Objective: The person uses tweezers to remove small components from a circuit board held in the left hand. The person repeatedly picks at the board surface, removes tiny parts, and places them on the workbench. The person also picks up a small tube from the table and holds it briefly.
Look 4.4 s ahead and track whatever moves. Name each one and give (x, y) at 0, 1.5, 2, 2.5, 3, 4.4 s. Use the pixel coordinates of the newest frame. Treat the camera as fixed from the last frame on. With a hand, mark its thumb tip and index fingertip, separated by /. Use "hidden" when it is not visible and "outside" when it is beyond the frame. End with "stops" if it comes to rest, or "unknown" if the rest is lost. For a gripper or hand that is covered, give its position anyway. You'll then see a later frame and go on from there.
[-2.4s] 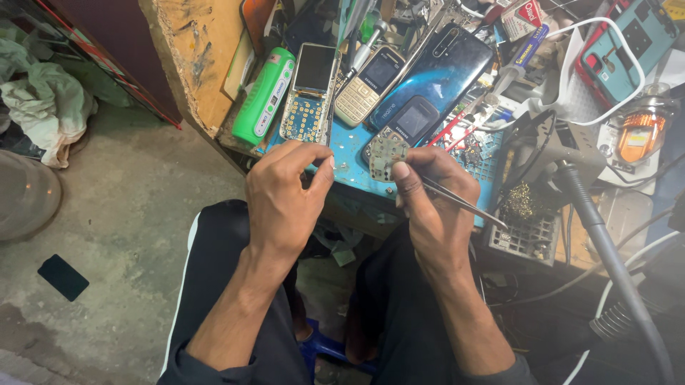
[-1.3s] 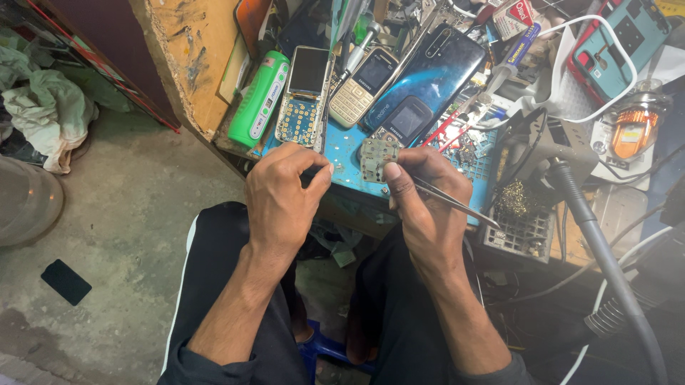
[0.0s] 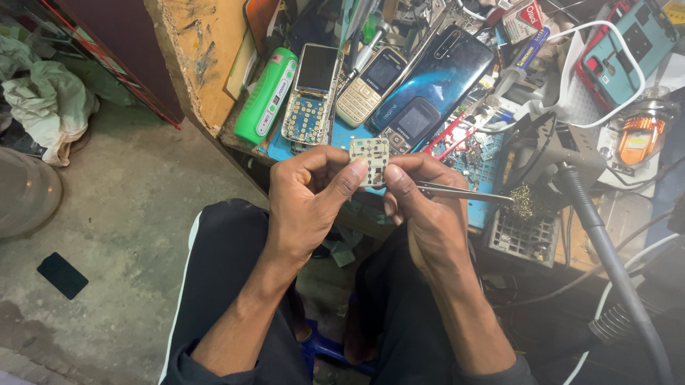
small square circuit board: (369, 161) (370, 165) (370, 166) (371, 167) (379, 159) (391, 150)
metal tweezers: (452, 192) (436, 203) (433, 204) (433, 204) (450, 200) (462, 201)
left hand: (366, 163)/(368, 167) (373, 177)/(368, 171) (373, 180)/(368, 175) (373, 179)/(367, 173) (358, 168)/(354, 167) (329, 165)/(324, 165)
right hand: (392, 170)/(385, 170) (379, 175)/(378, 172) (376, 175)/(377, 175) (377, 176)/(377, 175) (396, 164)/(394, 164) (411, 157)/(407, 157)

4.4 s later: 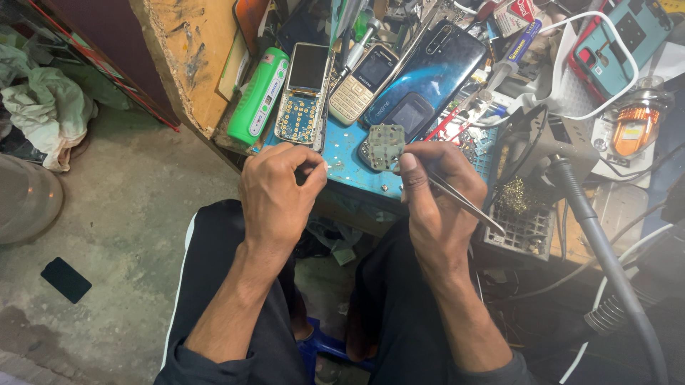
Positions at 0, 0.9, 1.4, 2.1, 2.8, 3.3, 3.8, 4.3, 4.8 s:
small square circuit board: (385, 148) (384, 146) (384, 146) (369, 153) (374, 158) (373, 162) (375, 159) stops
metal tweezers: (458, 198) (458, 197) (458, 197) (450, 191) (445, 187) (440, 186) (444, 186) (444, 189) (441, 193)
left hand: (325, 165)/(319, 164) (319, 165)/(318, 153) (307, 154)/(304, 146) (362, 166)/(366, 172) (364, 165)/(364, 170) (363, 165)/(363, 173) (367, 170)/(354, 158) (372, 175)/(366, 166) (373, 176)/(364, 171)
right hand: (406, 155)/(402, 155) (404, 156)/(401, 154) (404, 154)/(401, 154) (395, 160)/(386, 159) (389, 165)/(381, 165) (389, 168)/(381, 173) (391, 165)/(384, 168) (385, 168)/(380, 169) (381, 172)/(377, 166)

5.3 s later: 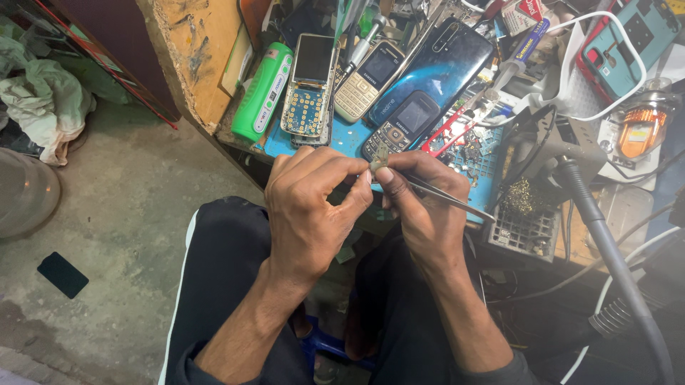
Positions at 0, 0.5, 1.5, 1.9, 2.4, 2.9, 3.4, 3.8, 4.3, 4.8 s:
metal tweezers: (441, 195) (440, 195) (454, 191) (455, 191) (455, 191) (455, 191) (449, 190) (443, 187) stops
left hand: (372, 178)/(366, 172) (372, 177)/(366, 171) (337, 160)/(332, 154) (325, 162)/(321, 158) (326, 163)/(325, 155) (324, 154)/(320, 143) (362, 164)/(365, 164) (360, 162)/(362, 164) (361, 167)/(362, 169) (372, 172)/(366, 165)
right hand: (380, 171)/(379, 166) (379, 170)/(377, 165) (395, 162)/(391, 160) (399, 160)/(394, 160) (399, 161)/(395, 158) (400, 160)/(393, 158) (392, 162)/(385, 161) (385, 167)/(377, 166) stops

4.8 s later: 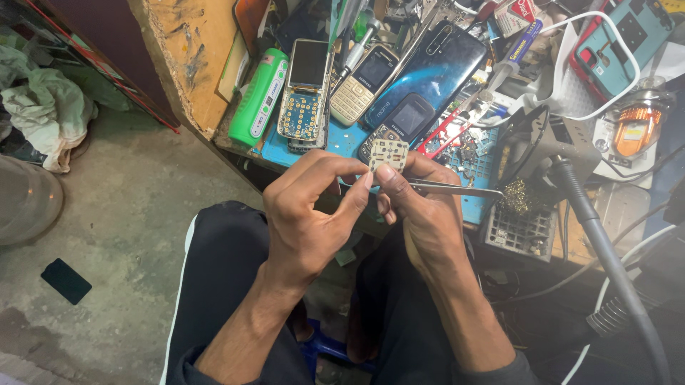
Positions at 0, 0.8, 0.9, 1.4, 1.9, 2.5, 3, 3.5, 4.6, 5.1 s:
small square circuit board: (387, 158) (384, 162) (383, 162) (379, 166) (378, 168) (380, 164) (392, 158) (394, 158) (387, 160) (370, 159)
left hand: (370, 176)/(364, 169) (365, 178)/(359, 172) (365, 178)/(359, 172) (364, 181)/(356, 175) (362, 182)/(356, 177) (363, 178)/(355, 173) (323, 166)/(317, 161) (316, 167)/(313, 161) (359, 161)/(356, 157) (354, 167)/(355, 171)
right hand: (384, 168)/(376, 172) (377, 173)/(372, 176) (373, 174)/(371, 176) (371, 177)/(371, 181) (371, 178)/(369, 177) (373, 173)/(369, 174) (387, 166)/(381, 172) (388, 165)/(381, 173) (383, 167)/(377, 174) (396, 162)/(377, 167)

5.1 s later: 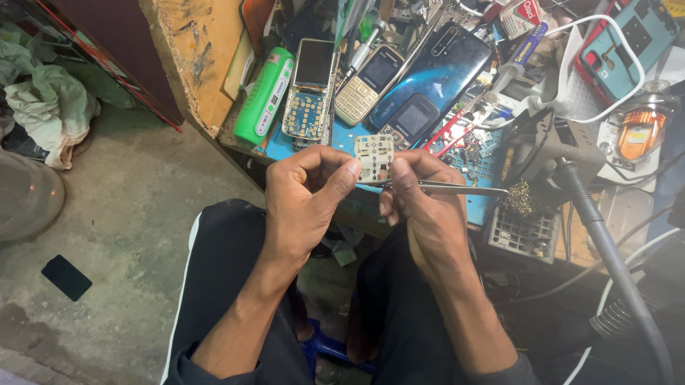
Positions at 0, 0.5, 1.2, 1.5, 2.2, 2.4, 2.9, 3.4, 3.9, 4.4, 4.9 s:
small square circuit board: (374, 157) (371, 161) (370, 171) (367, 174) (370, 184) (373, 182) (376, 179) (375, 181) (375, 183) (376, 179) (388, 172)
left hand: (357, 165)/(358, 170) (358, 164)/(362, 176) (352, 161)/(361, 166) (352, 163)/(362, 170) (365, 171)/(365, 175) (365, 171)/(350, 163) (371, 176)/(363, 167) (369, 179)/(361, 174) (368, 181)/(360, 175) (360, 174)/(351, 169) (334, 173)/(329, 165)
right hand: (399, 161)/(380, 166) (392, 165)/(380, 173) (397, 168)/(384, 180) (391, 170)/(381, 184) (385, 173)/(375, 176) (391, 168)/(382, 175) (388, 169)/(378, 170) (381, 174)/(375, 172) (379, 175)/(373, 173) (386, 169)/(380, 168) (401, 163)/(394, 161)

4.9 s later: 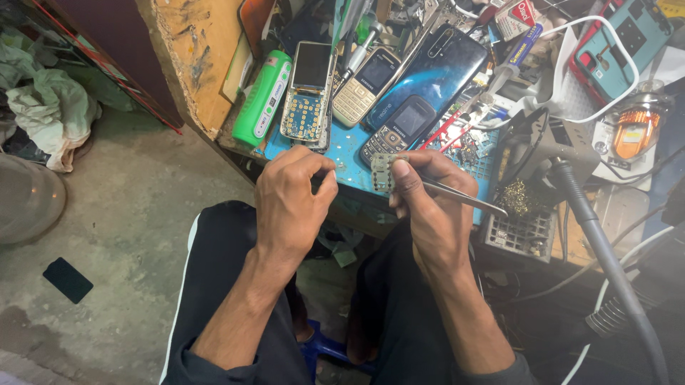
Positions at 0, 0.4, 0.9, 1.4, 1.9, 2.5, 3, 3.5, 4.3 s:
small square circuit board: (386, 173) (386, 172) (381, 172) (366, 169) (364, 166) (374, 161) (382, 157) stops
metal tweezers: (451, 192) (450, 192) (446, 192) (435, 188) (433, 189) (435, 187) (430, 190) stops
left hand: (333, 174)/(328, 166) (336, 173)/(329, 169) (355, 159)/(350, 156) (355, 165)/(355, 175) (353, 162)/(355, 175) (356, 171)/(359, 179) (362, 174)/(358, 179) (364, 177)/(359, 167) (363, 178)/(355, 174)
right hand: (399, 164)/(393, 163) (398, 164)/(393, 163) (394, 162)/(388, 163) (402, 161)/(376, 167) (392, 168)/(376, 177) (392, 169)/(380, 175) (381, 174)/(372, 177) stops

